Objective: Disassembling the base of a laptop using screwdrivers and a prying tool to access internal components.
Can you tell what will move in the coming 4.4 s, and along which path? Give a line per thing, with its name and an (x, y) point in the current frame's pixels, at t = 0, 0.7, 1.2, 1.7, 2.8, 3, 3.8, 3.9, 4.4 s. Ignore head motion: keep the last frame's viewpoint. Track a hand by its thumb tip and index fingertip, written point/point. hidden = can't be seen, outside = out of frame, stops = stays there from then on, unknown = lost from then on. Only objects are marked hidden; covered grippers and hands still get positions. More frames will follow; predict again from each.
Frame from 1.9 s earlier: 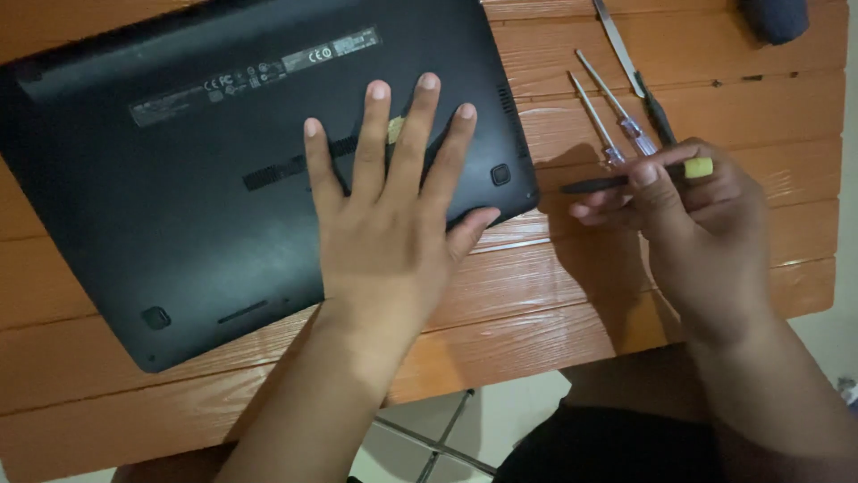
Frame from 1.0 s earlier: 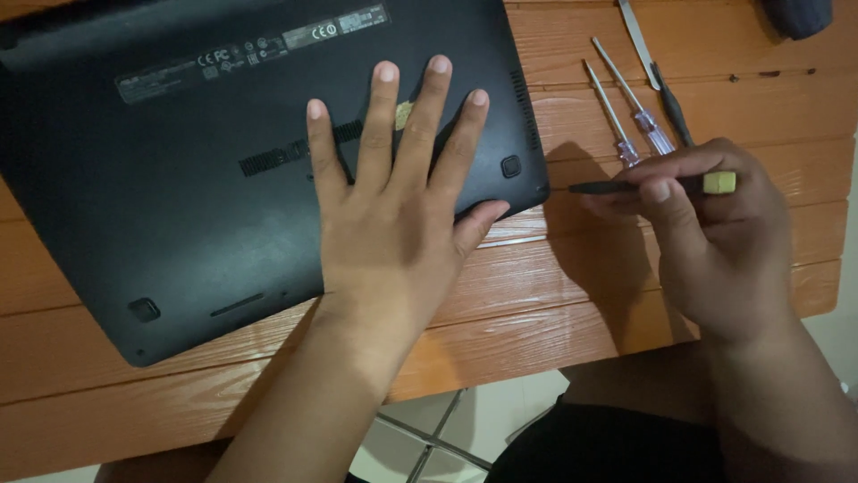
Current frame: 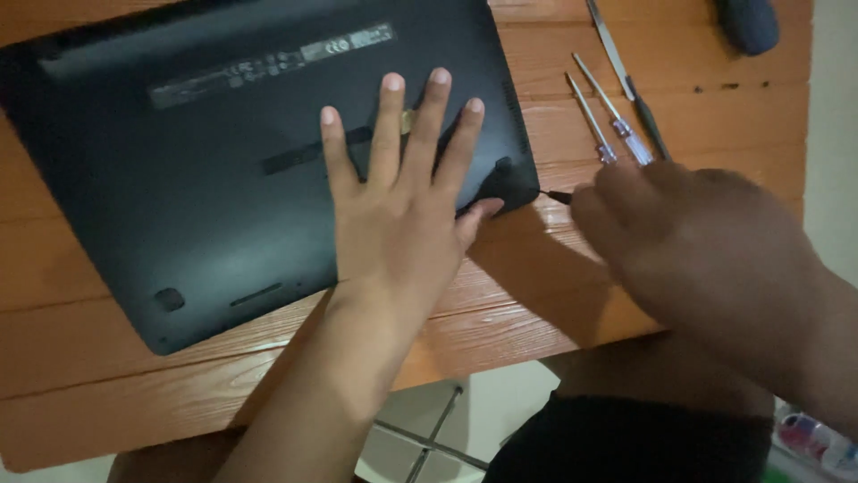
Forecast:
black precision screwdriver with yellow cap: (567, 200) (570, 199) (567, 193) (592, 201) (611, 214) (608, 212) (570, 200) (564, 195) (565, 192)
left hand: (496, 201)/(479, 103) (504, 200)/(480, 101) (506, 202)/(481, 101) (506, 200)/(481, 99) (509, 200)/(486, 101) (508, 200)/(485, 102) (508, 202)/(485, 102) (510, 204)/(488, 102) (504, 227)/(484, 101)
right hand: (604, 262)/(617, 236) (614, 206)/(609, 196) (653, 181)/(629, 218) (588, 208)/(603, 224) (587, 219)/(585, 200) (590, 217)/(577, 200) (623, 219)/(584, 209) (603, 206)/(587, 213) (637, 180)/(605, 197)

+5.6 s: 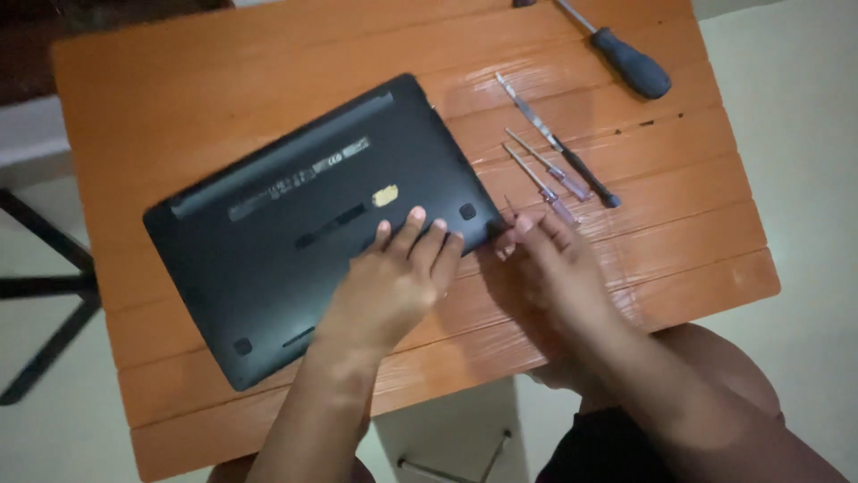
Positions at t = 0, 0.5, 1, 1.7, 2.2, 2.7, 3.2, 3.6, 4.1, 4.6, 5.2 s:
black laptop: (326, 228) (350, 221) (355, 226) (365, 227) (354, 233) (329, 217) stops
black precision screwdriver with yellow cap: (517, 225) (528, 237) (528, 234) (524, 238) (561, 219) (593, 185) (614, 152) (619, 145) (538, 183) (567, 159) (617, 114)
left hand: (436, 259)/(455, 236) (449, 249)/(464, 250) (464, 255)/(470, 258) (480, 261)/(478, 263) (470, 275)/(472, 281) (438, 304)/(391, 216) (440, 297)/(368, 216) (494, 289)/(488, 238) (475, 248)/(485, 210) (476, 258)/(481, 246) (455, 257)/(479, 247)
right hand: (511, 224)/(510, 236) (475, 258)/(515, 194) (461, 269)/(500, 185) (464, 267)/(477, 244) (510, 218)/(507, 222) (593, 197)/(599, 186) (595, 178)/(602, 160) (621, 134)/(584, 152) (528, 191)/(528, 226) (577, 154)/(562, 161) (625, 129)/(627, 128)

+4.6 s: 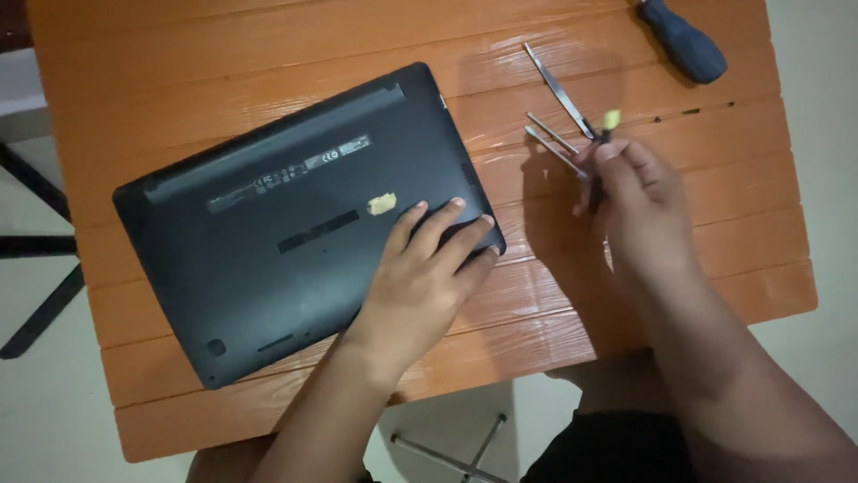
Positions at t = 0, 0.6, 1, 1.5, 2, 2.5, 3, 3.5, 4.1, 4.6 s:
black precision screwdriver with yellow cap: (599, 168) (661, 112) (699, 93) (632, 110) (616, 122) stops
black precision screwdriver with blue cap: (594, 138) (594, 138) (594, 138) (594, 138) (609, 158) (638, 160) (474, 241) (406, 216) stops
left hand: (484, 270)/(490, 256) (460, 267)/(488, 257) (462, 266)/(488, 257) (479, 273)/(484, 237) (398, 272)/(351, 240) (428, 268)/(407, 230) (430, 234)/(444, 217) (356, 207)/(383, 208) stops
right hand: (607, 153)/(589, 161) (664, 123)/(667, 122) (701, 95)/(694, 95) (640, 142)/(616, 133) (637, 204)/(628, 184) (654, 169)/(656, 174) (522, 252)/(523, 219) (686, 118)/(684, 108) (700, 118)/(697, 109) (702, 116)/(695, 112)

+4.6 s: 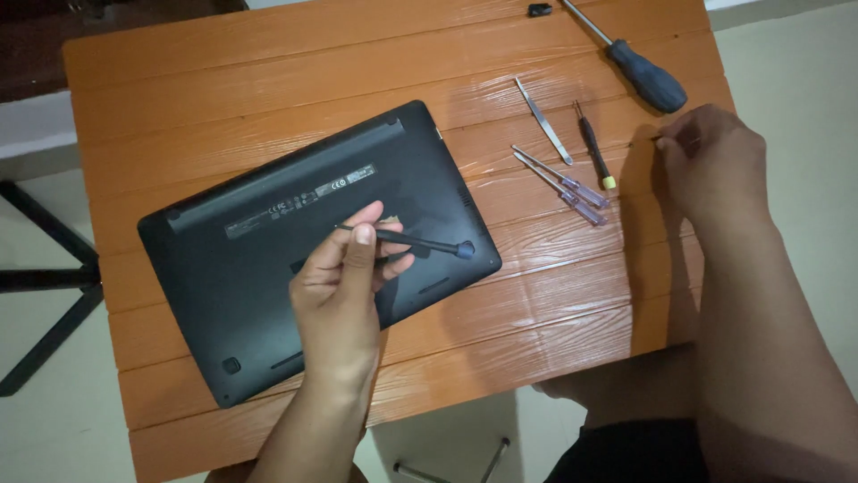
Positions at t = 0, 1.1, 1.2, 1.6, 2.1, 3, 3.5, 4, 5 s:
black precision screwdriver with blue cap: (410, 240) (417, 242) (414, 244) (430, 270) (579, 324) (534, 330) (529, 331) (536, 326) (458, 243)
small dark screwdriver bit: (657, 138) (674, 120) (678, 168) (686, 201) (641, 287) (613, 309) (598, 310) (601, 311) hidden
left hand: (366, 229)/(387, 226) (374, 231)/(397, 234) (374, 231)/(394, 226) (405, 245)/(418, 219) (577, 333)/(547, 349) (539, 339)/(547, 330) (534, 336)/(543, 334) (549, 332)/(542, 335) (470, 263)/(471, 259)
right hand: (671, 141)/(665, 138) (677, 134)/(673, 112) (680, 167)/(671, 138) (681, 210)/(687, 188) (651, 267)/(637, 277) (627, 300)/(612, 302) (615, 301)/(597, 306) (607, 293)/(607, 320) (676, 136)/(664, 143)

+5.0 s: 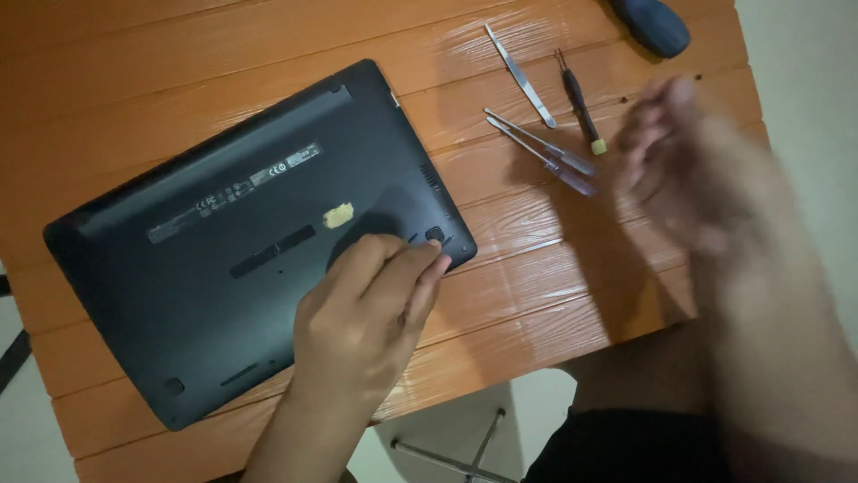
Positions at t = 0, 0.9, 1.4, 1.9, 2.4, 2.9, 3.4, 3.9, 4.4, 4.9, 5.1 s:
black precision screwdriver with blue cap: (413, 240) (414, 237) (415, 240) (420, 259) (424, 276) (428, 293) (441, 289) (478, 265) (463, 254) (558, 226) (541, 226)
small dark screwdriver bit: hidden (589, 198) hidden hidden hidden (653, 90) stops
left hand: (434, 259)/(434, 254) (440, 255)/(436, 253) (425, 262)/(434, 261) (439, 270)/(434, 260) (431, 266)/(427, 260) (393, 232)/(397, 227) (410, 239)/(406, 205) (383, 250)/(403, 240) (366, 252)/(381, 243) (417, 247)/(396, 183) (440, 285)/(421, 207)
right hand: (677, 87)/(663, 97) (588, 178)/(572, 189) (647, 136)/(635, 138) (668, 71)/(667, 92) (667, 68)/(675, 90) (453, 345)/(428, 263) (439, 321)/(468, 327) (527, 277)/(509, 256) (501, 256)/(513, 258) (576, 226)/(572, 220) (542, 219)/(548, 213)

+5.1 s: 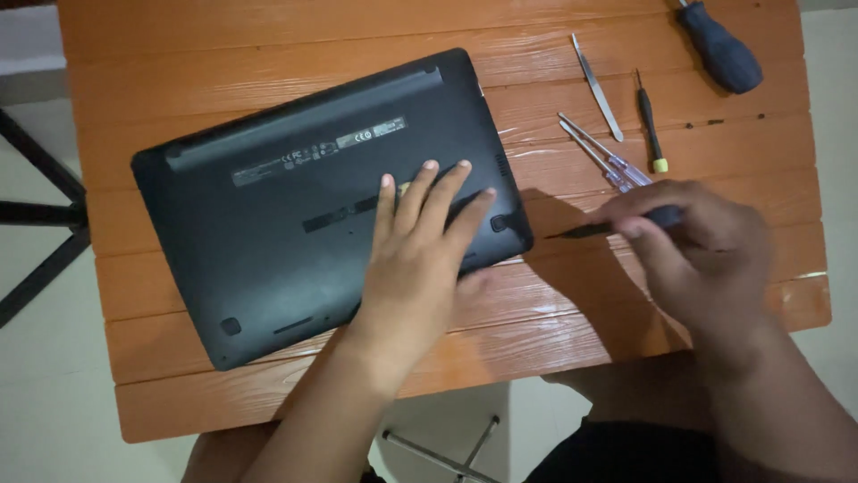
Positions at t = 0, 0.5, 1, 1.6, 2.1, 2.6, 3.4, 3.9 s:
black precision screwdriver with blue cap: (610, 227) (581, 223) (571, 234) (554, 233) (563, 233) (564, 225) (566, 222) (574, 227)
left hand: (489, 274)/(489, 195) (484, 261)/(488, 187) (499, 258)/(495, 203) (547, 241)/(539, 223) (541, 239)/(548, 240) (545, 235)/(544, 227) (547, 235)/(543, 231) (500, 266)/(516, 177)
right hand: (615, 220)/(617, 217) (577, 222)/(582, 219) (560, 248)/(565, 234) (570, 235)/(547, 211) (570, 249)/(557, 208) (541, 235)/(561, 231) (546, 232)/(557, 225) (550, 228)/(562, 223)

